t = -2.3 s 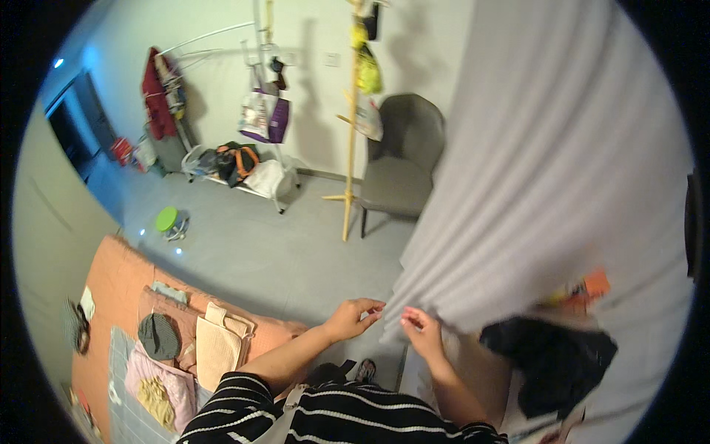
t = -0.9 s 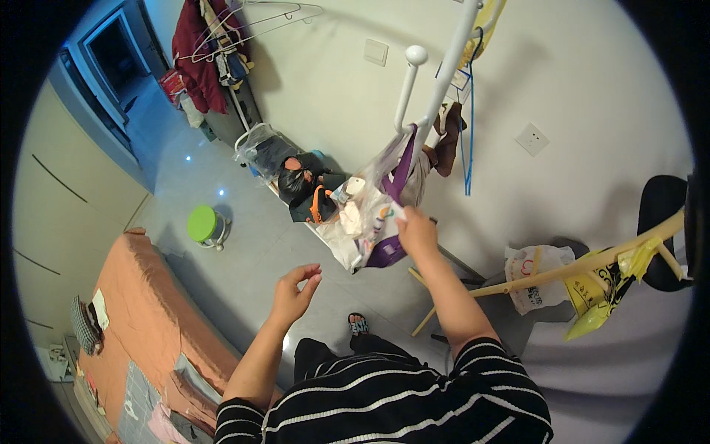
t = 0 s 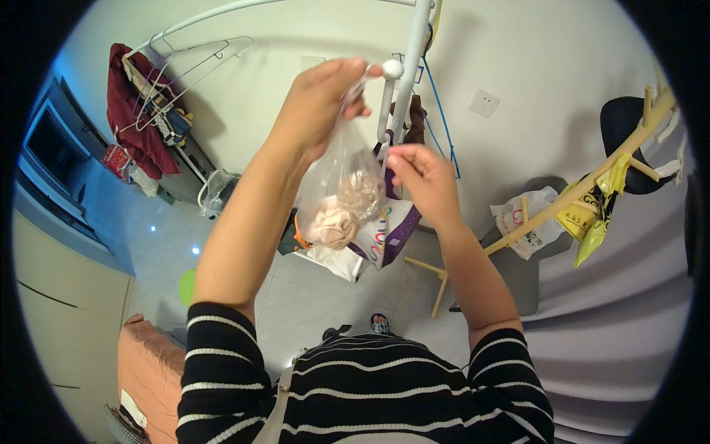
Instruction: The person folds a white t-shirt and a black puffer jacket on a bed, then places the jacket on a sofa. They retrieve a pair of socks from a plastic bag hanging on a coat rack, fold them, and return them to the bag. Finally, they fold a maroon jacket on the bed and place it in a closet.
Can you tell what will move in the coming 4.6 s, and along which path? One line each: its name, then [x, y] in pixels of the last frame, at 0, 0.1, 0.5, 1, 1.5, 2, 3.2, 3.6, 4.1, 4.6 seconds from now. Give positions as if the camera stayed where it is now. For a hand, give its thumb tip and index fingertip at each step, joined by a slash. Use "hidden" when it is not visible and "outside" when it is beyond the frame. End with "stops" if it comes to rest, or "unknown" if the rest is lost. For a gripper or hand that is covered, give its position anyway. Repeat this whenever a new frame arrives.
clear plastic bag with small items: [342, 194] [348, 191] [341, 131] [368, 186] [303, 243] [286, 239] [300, 287] [262, 305] [255, 303] [304, 300]
left hand: [363, 65]/[377, 81] [395, 40]/[401, 60] [377, 40]/[382, 60] [358, 72]/[363, 78] [301, 227]/[298, 219] [245, 200]/[258, 204] [283, 244]/[277, 233] [281, 228]/[276, 225] [262, 265]/[255, 257] [319, 247]/[308, 228]
right hand: [391, 160]/[388, 154] [391, 139]/[386, 133] [402, 103]/[394, 104] [401, 63]/[359, 77] [352, 130]/[345, 136] [377, 114]/[368, 129] [417, 194]/[410, 197] [368, 221]/[365, 225] [340, 229]/[338, 228] [314, 249]/[311, 241]

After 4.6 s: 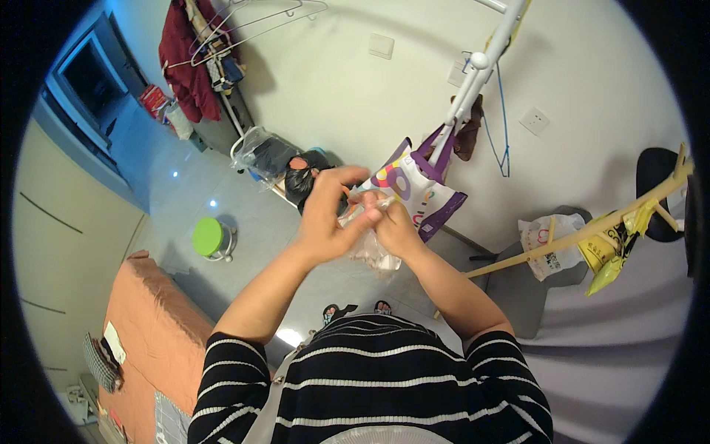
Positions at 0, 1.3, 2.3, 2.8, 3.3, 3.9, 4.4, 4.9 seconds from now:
clear plastic bag with small items: [372, 239] [404, 251] [422, 255] [422, 254] [416, 252] [415, 253] [399, 256] [416, 264]
pair of brown socks: [469, 128] [469, 128] [469, 128] [469, 128] [464, 113] [460, 157] [497, 190] [517, 233]
off-white small garment: hidden [445, 162] [445, 162] [445, 162] [445, 162] [441, 160] [484, 181] [489, 240]
left hand: [372, 205]/[366, 183] [405, 232]/[412, 236] [397, 204]/[401, 212] [420, 223]/[424, 217] [412, 221]/[415, 225] [410, 216]/[412, 222] [398, 217]/[402, 225] [446, 229]/[447, 218]
right hand: [361, 209]/[357, 202] [418, 232]/[425, 232] [438, 246]/[449, 234] [438, 217]/[432, 211] [474, 119]/[471, 108] [436, 160]/[440, 154] [507, 179]/[500, 176] [531, 210]/[504, 204]

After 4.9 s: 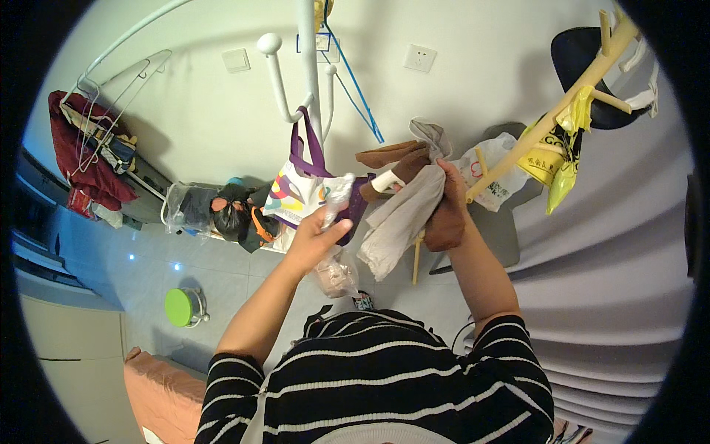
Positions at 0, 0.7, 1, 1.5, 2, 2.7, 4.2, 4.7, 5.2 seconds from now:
clear plastic bag with small items: [335, 270] [287, 282] [296, 278] [296, 287] [310, 286] [295, 300] [447, 324] [547, 412] [552, 443]
pair of brown socks: [427, 194] [383, 224] [373, 223] [384, 241] [368, 221] [332, 221] [524, 378] outside outside
off-white small garment: [402, 213] [325, 233] [326, 219] [348, 215] [321, 226] [296, 241] [499, 326] [554, 425] outside
left hand: [349, 223]/[349, 208] [293, 231]/[311, 216] [301, 220]/[315, 213] [298, 219]/[318, 222] [308, 232]/[309, 226] [263, 252]/[276, 239] [490, 288]/[496, 295] [569, 406]/[562, 418] outside
right hand: [439, 159]/[405, 166] [366, 205]/[365, 196] [338, 242]/[339, 220] [376, 208]/[364, 206] [337, 232]/[336, 218] [323, 223]/[315, 208] [528, 359]/[524, 348] outside outside

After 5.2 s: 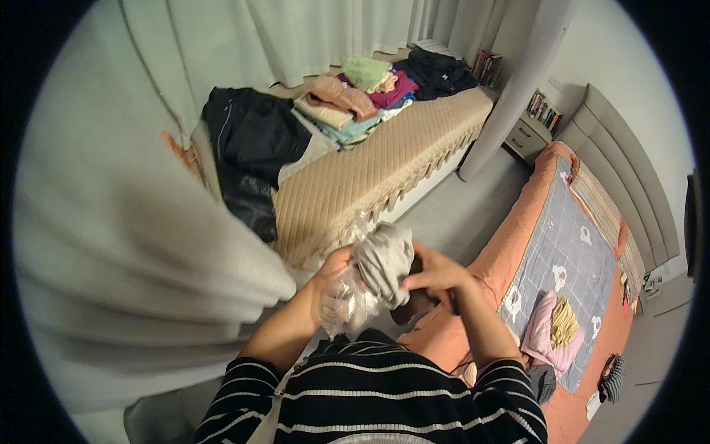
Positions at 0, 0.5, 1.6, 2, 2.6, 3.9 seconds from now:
clear plastic bag with small items: [345, 302] [376, 188] [362, 104] [376, 102] [391, 222] outside
pair of brown socks: [415, 297] [440, 195] [416, 106] [418, 89] [377, 163] outside
off-white small garment: [385, 262] [411, 173] [367, 71] [357, 71] [357, 71] hidden
left hand: [364, 242]/[384, 247] [383, 149]/[393, 157] [378, 79]/[355, 71] [380, 76]/[360, 79] [362, 190]/[351, 187] outside
right hand: [402, 286]/[393, 240] [421, 174]/[416, 174] [412, 98]/[410, 97] [420, 73]/[415, 73] [392, 137]/[360, 150] outside

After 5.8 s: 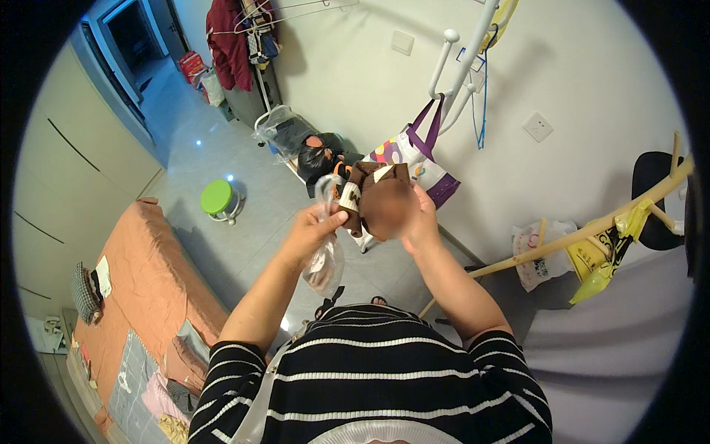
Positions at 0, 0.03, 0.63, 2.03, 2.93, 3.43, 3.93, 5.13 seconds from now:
clear plastic bag with small items: [324, 261] [326, 261] [351, 249] [331, 253] [319, 264] [329, 258] [314, 264] [344, 264]
pair of brown socks: [375, 200] [376, 200] [375, 203] [368, 214] [372, 211] [372, 199] [359, 223] [384, 198]
left hand: [343, 215]/[344, 211] [348, 216]/[349, 210] [362, 203]/[364, 193] [344, 206]/[349, 189] [326, 200]/[349, 212] [328, 241]/[358, 226] [316, 204]/[333, 203] [372, 227]/[366, 219]
right hand: [395, 194]/[392, 180] [394, 195]/[391, 181] [387, 207]/[398, 182] [387, 208]/[383, 198] [422, 163]/[398, 159] [436, 151]/[418, 149] [406, 200]/[411, 198] [389, 165]/[377, 170]

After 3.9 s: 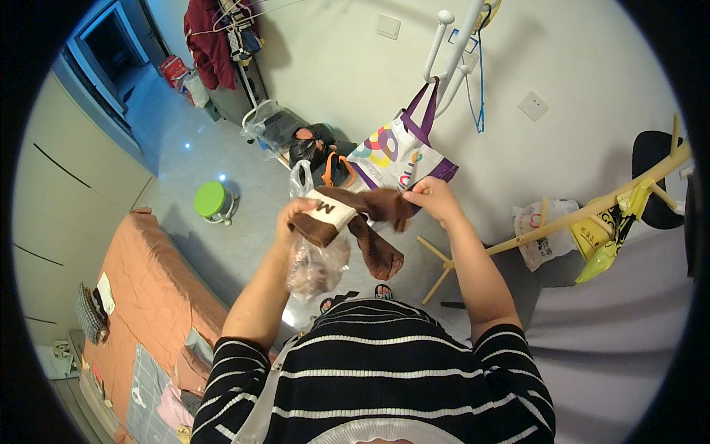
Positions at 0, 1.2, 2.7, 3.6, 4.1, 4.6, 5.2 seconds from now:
clear plastic bag with small items: [315, 264] [346, 261] [348, 267] [331, 260] [335, 248] [333, 242] [345, 258]
pair of brown socks: [357, 216] [381, 189] [383, 200] [373, 201] [370, 215] [369, 197] [370, 206]
left hand: [312, 202]/[329, 199] [372, 220]/[364, 212] [373, 233]/[373, 224] [365, 213]/[369, 199] [334, 188]/[352, 187] [330, 175]/[334, 166] [366, 215]/[364, 196]
right hand: [403, 188]/[408, 186] [383, 155]/[371, 160] [402, 154]/[410, 146] [375, 182]/[373, 157] [377, 230]/[359, 214] [379, 204]/[376, 193] [375, 204]/[381, 175]

